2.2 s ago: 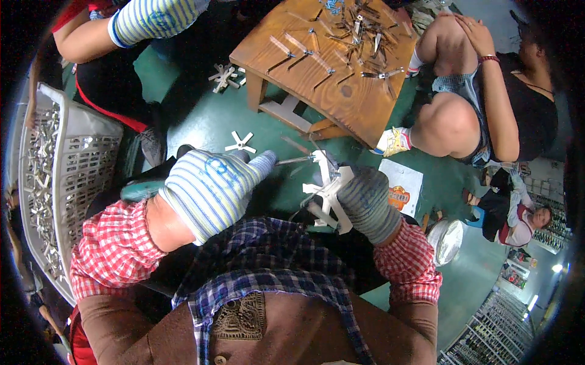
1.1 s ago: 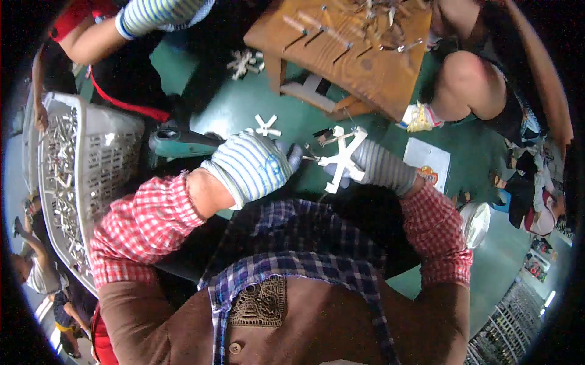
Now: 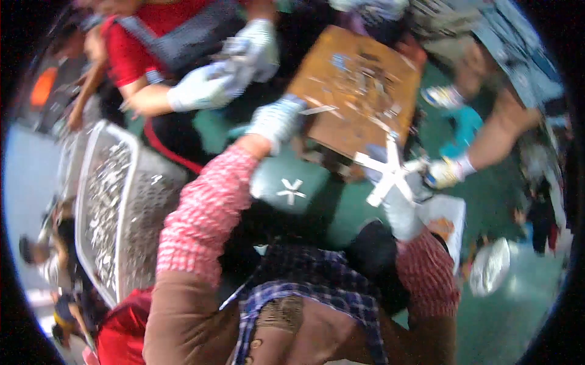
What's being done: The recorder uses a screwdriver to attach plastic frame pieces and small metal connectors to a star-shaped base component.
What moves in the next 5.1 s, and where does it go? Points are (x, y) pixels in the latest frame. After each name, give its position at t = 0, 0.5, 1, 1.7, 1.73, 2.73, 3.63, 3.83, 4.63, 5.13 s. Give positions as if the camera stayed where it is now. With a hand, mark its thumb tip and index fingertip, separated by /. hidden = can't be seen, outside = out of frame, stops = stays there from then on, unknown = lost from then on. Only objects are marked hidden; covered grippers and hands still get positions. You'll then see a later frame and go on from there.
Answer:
green-handled screwdriver: (279, 120) (277, 166) (274, 162) (282, 177) (281, 178) (264, 168) (293, 214) (260, 199) (271, 224) (272, 223)
white star-shaped plastic base: (392, 172) (398, 172) (352, 186) (367, 194) (366, 194) (347, 184) (381, 190) (380, 196) stops
metal strip connector with screw: hidden (306, 140) (312, 169) (313, 192) (312, 192) (299, 184) (350, 160) (350, 163) (350, 176) (352, 177)
left hand: (296, 120)/(301, 109) (311, 136)/(312, 130) (308, 164)/(311, 159) (317, 182)/(315, 174) (316, 184)/(314, 176) (296, 165)/(302, 168) (301, 198)/(314, 204) (276, 174)/(292, 173) (284, 232)/(303, 199) (283, 229)/(303, 194)
right hand: (393, 168)/(377, 149) (375, 165)/(375, 141) (329, 186)/(324, 152) (339, 189)/(349, 178) (338, 189)/(348, 179) (327, 189)/(316, 187) (362, 188)/(364, 175) (357, 182)/(355, 167) (355, 183)/(355, 160) (358, 185)/(359, 158)

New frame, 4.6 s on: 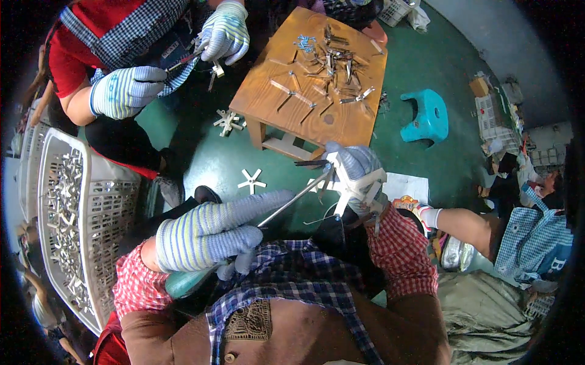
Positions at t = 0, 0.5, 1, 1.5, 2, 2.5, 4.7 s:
green-handled screwdriver: (245, 233) (246, 231) (250, 219) (250, 211) (236, 213) (227, 210) (229, 184)
white star-shaped plastic base: (349, 187) (352, 187) (350, 195) (344, 210) (337, 211) (334, 209) (347, 185)
metal strip connector with screw: (320, 165) (323, 166) (317, 178) (315, 190) (310, 193) (306, 196) hidden
left hand: (263, 242)/(276, 198) (262, 238)/(275, 193) (253, 223)/(269, 202) (257, 215)/(270, 202) (246, 219)/(265, 198) (250, 211)/(264, 192) (240, 192)/(265, 163)
right hand: (326, 172)/(327, 148) (329, 174)/(329, 146) (343, 172)/(332, 151) (343, 201)/(334, 176) (339, 208)/(334, 192) (325, 212)/(322, 204) (337, 175)/(317, 163)

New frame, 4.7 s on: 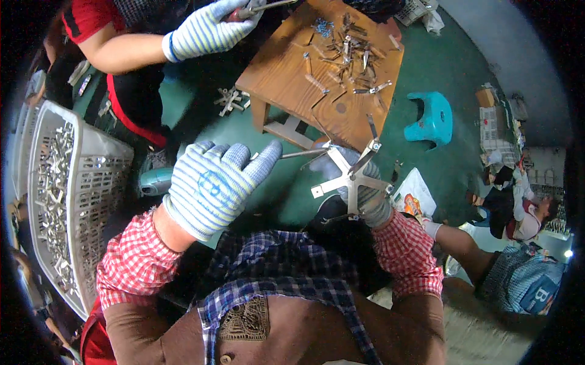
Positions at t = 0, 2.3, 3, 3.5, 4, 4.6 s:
green-handled screwdriver: (229, 166) (274, 144) (255, 150) (240, 162) (245, 165) (249, 169)
white star-shaped plastic base: (353, 178) (346, 148) (324, 167) (335, 180) (330, 190) (326, 197)
metal strip connector with screw: hidden hidden (289, 151) (282, 173) (286, 180) (291, 182)
left hand: (240, 175)/(271, 146) (290, 138)/(295, 128) (295, 150)/(291, 136) (285, 160)/(287, 156) (290, 168)/(290, 162) (292, 172)/(291, 167)
right hand: (344, 166)/(324, 151) (355, 144)/(321, 124) (296, 188)/(293, 163) (344, 157)/(297, 153) (333, 166)/(299, 160) (310, 201)/(313, 181)

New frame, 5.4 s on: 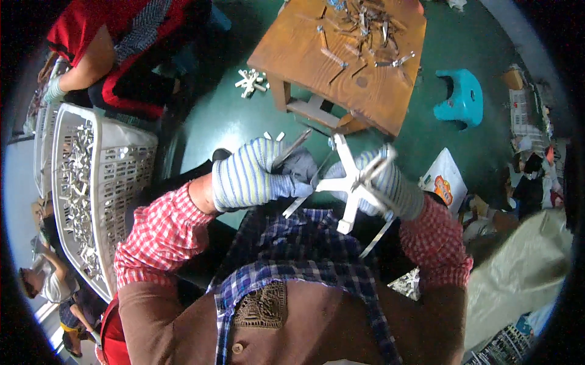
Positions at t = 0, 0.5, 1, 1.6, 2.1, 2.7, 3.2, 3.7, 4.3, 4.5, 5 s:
green-handled screwdriver: (263, 172) (254, 144) (284, 208) (242, 126) (220, 154) (218, 155) (224, 161) (233, 167) (240, 169) (234, 157) (216, 131)
white star-shaped plastic base: (356, 184) (349, 163) (371, 148) (384, 158) (370, 163) (367, 164) (363, 171) (360, 179) (348, 181) (351, 175) (360, 158)
metal strip connector with screw: (306, 190) (304, 162) (330, 110) (344, 123) (328, 144) (321, 148) (321, 158) (327, 167) (321, 184) (320, 171) hidden
left hand: (302, 192)/(299, 177) (296, 167)/(301, 148) (298, 172)/(307, 183) (225, 141)/(251, 110) (221, 163)/(250, 140) (225, 165)/(249, 141) (238, 171)/(255, 151) (254, 174)/(263, 157) (274, 186)/(282, 172) (274, 176)/(288, 161) (237, 137)/(254, 112)
right hand: (346, 187)/(332, 177) (348, 149)/(312, 154) (342, 140)/(329, 124) (376, 159)/(357, 121) (347, 177)/(336, 153) (342, 180)/(333, 155) (348, 198)/(340, 171) (352, 186)/(351, 171) (345, 191)/(340, 180) (348, 189)/(339, 180) (349, 163)/(345, 142)

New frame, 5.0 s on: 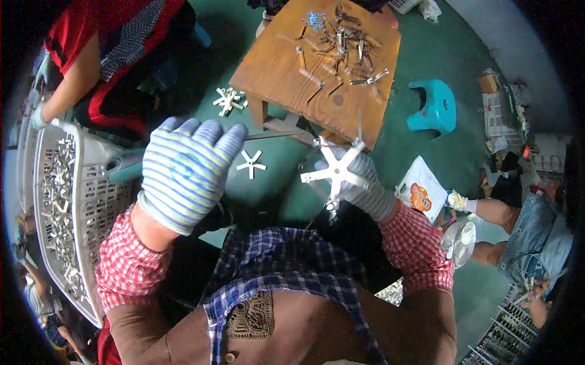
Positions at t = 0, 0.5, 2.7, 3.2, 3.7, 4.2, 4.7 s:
green-handled screwdriver: (201, 149) (246, 220) (255, 197) (231, 169) (212, 181) stops
white star-shaped plastic base: (337, 172) (340, 175) (327, 187) (336, 182) (330, 190) (328, 190) (321, 189)
left hand: (221, 154)/(238, 131) (264, 199)/(288, 184) (283, 174)/(299, 171) (242, 165)/(261, 147) (228, 193)/(251, 159) (228, 188)/(248, 156) (235, 187)/(251, 155)
right hand: (326, 176)/(323, 156) (330, 162)/(331, 131) (315, 184)/(295, 165) (338, 159)/(306, 156) (320, 196)/(304, 181) (311, 193)/(314, 170) (314, 191)/(316, 178)

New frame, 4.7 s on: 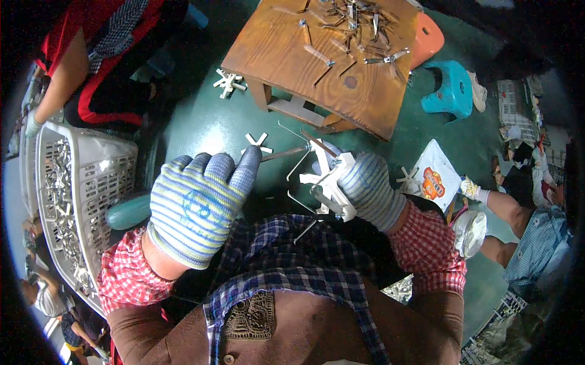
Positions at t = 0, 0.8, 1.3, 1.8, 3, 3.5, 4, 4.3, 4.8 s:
green-handled screwdriver: (206, 180) (219, 181) (212, 189) (196, 165) (253, 240) (260, 236) (260, 235) (259, 232) (251, 209)
white star-shaped plastic base: (331, 181) (334, 195) (340, 194) (349, 165) (349, 168) (338, 169) (347, 167) (348, 166) (347, 178)
left hand: (233, 188)/(249, 150) (253, 188)/(268, 164) (259, 206)/(268, 192) (231, 166)/(249, 141) (286, 198)/(305, 203) (289, 188)/(310, 196) (288, 189)/(310, 192) (298, 187)/(309, 186) (284, 193)/(304, 185)
right hand: (324, 183)/(325, 168) (338, 195)/(341, 186) (336, 209)/(326, 201) (333, 171)/(324, 154) (333, 157)/(308, 142) (333, 152)/(307, 130) (328, 151)/(329, 127) (326, 153)/(338, 132) (327, 165)/(334, 136)

